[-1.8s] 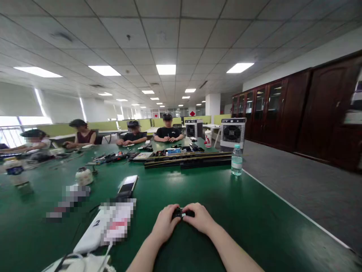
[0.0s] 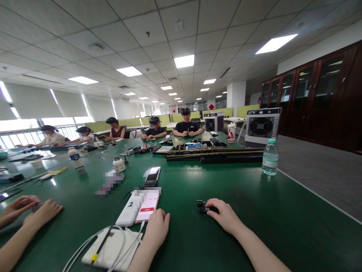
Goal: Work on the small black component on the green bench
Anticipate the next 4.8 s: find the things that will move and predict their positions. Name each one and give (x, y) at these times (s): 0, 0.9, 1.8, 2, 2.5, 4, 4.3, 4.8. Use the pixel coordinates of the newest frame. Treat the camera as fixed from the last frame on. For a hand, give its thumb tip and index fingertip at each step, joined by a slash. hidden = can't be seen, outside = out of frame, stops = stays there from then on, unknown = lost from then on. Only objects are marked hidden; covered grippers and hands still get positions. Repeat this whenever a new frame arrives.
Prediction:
tiny silvery insert piece: hidden hidden (221, 194) (222, 195) (222, 193) (211, 212) stops
left hand: (166, 212)/(166, 218) (202, 213)/(204, 201) (202, 213)/(204, 200) (203, 213)/(204, 201) (204, 214)/(205, 201) (205, 216)/(207, 202) stops
right hand: (209, 211)/(206, 208) (211, 211)/(206, 208) (223, 195)/(220, 192) (224, 194)/(221, 191) (222, 194)/(222, 191) (213, 216)/(208, 211) stops

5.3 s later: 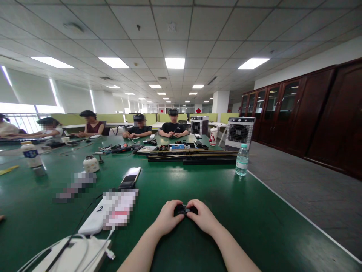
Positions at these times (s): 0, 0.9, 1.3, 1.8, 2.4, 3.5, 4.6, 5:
tiny silvery insert piece: (187, 210) (199, 194) (199, 194) (197, 194) (189, 200) (187, 212) stops
right hand: (189, 214)/(187, 210) (199, 195)/(200, 192) (199, 194)/(200, 192) (197, 194)/(197, 192) (190, 203)/(189, 198) (189, 217)/(185, 211) stops

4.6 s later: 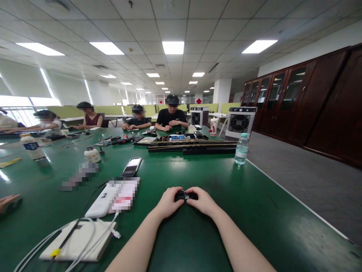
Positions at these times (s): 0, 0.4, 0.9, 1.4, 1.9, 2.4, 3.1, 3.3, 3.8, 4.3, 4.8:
tiny silvery insert piece: (187, 196) (187, 198) (187, 198) (190, 191) (193, 184) (197, 185) (197, 184) (196, 183) (192, 190) (187, 197) (187, 197)
right hand: (189, 202)/(186, 194) (189, 202)/(186, 195) (189, 202)/(186, 197) (189, 194)/(188, 190) (193, 185)/(194, 181) (198, 182)/(197, 182) (198, 182)/(198, 181) (196, 182)/(196, 182) (189, 194)/(187, 190) (188, 200)/(185, 196) (188, 200)/(184, 195)

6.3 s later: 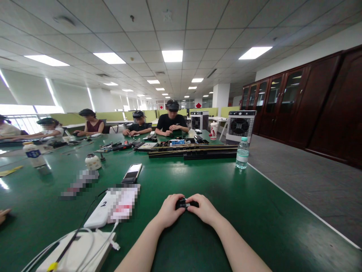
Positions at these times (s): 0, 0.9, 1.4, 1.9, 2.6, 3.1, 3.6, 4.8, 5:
small black plastic component: (184, 203) (185, 205) (185, 204) (186, 203) (186, 202) (187, 203) (187, 202) (190, 197) (190, 197)
tiny silvery insert piece: (187, 205) (188, 205) (188, 205) (188, 205) (190, 203) (190, 204) hidden (208, 187) (209, 186)
left hand: (182, 210)/(185, 199) (183, 210)/(185, 197) (183, 209)/(185, 197) (183, 208)/(185, 198) (184, 205)/(185, 193) (183, 208)/(186, 196) (183, 207)/(186, 196) (186, 201)/(188, 192) (186, 201)/(188, 191)
right hand: (189, 209)/(186, 203) (191, 211)/(187, 202) (190, 210)/(187, 203) (189, 209)/(186, 203) (191, 205)/(188, 201) (193, 208)/(189, 204) (193, 200)/(191, 196) (210, 185)/(209, 185) (210, 184)/(210, 184)

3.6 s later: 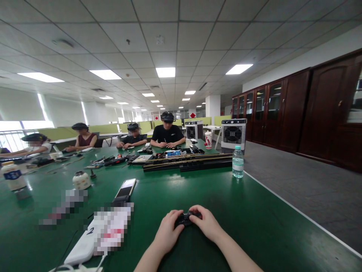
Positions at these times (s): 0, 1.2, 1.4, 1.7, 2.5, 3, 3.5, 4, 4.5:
tiny silvery insert piece: hidden (206, 200) (207, 199) (207, 197) (190, 218) stops
left hand: (181, 227)/(184, 212) (184, 218)/(186, 208) (184, 219)/(186, 207) (184, 221)/(186, 208) (183, 222)/(186, 209) (184, 221)/(186, 209) (184, 222)/(187, 210) (185, 223)/(185, 206) (186, 224)/(187, 210)
right hand: (191, 217)/(189, 213) (208, 198)/(207, 198) (208, 197)/(208, 197) (208, 197)/(208, 196) (192, 220)/(188, 216) (192, 220)/(188, 216) (193, 222)/(188, 217) (196, 224)/(191, 211) (195, 224)/(190, 216)

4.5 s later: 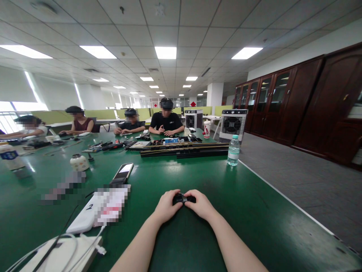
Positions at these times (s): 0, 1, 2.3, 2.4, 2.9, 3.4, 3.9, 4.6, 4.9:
tiny silvery insert piece: (185, 199) (187, 193) (193, 188) (192, 188) (192, 187) (189, 190) (185, 200) stops
right hand: (187, 204)/(184, 197) (188, 195)/(187, 191) (192, 187)/(192, 185) (192, 186)/(192, 185) (192, 186)/(191, 185) (189, 192)/(188, 188) (186, 204)/(183, 199) stops

